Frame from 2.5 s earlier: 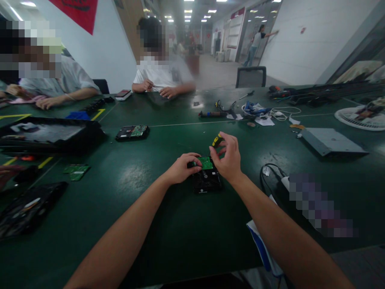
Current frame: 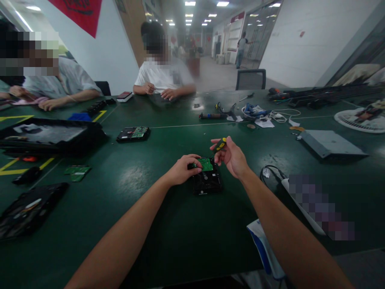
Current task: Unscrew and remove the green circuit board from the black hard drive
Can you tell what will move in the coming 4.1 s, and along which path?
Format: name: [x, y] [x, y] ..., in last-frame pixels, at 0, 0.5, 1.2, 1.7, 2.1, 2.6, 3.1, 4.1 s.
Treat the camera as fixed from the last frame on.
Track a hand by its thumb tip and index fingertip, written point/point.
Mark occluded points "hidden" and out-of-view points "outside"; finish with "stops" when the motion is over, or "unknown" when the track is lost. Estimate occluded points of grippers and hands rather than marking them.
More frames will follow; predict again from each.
right hand: [228, 136]/[213, 141] [223, 139]/[216, 144] [222, 140]/[216, 143] [227, 137]/[213, 146] [223, 139]/[214, 143] [232, 136]/[214, 146] [224, 139]/[213, 147] [225, 138]/[210, 149]

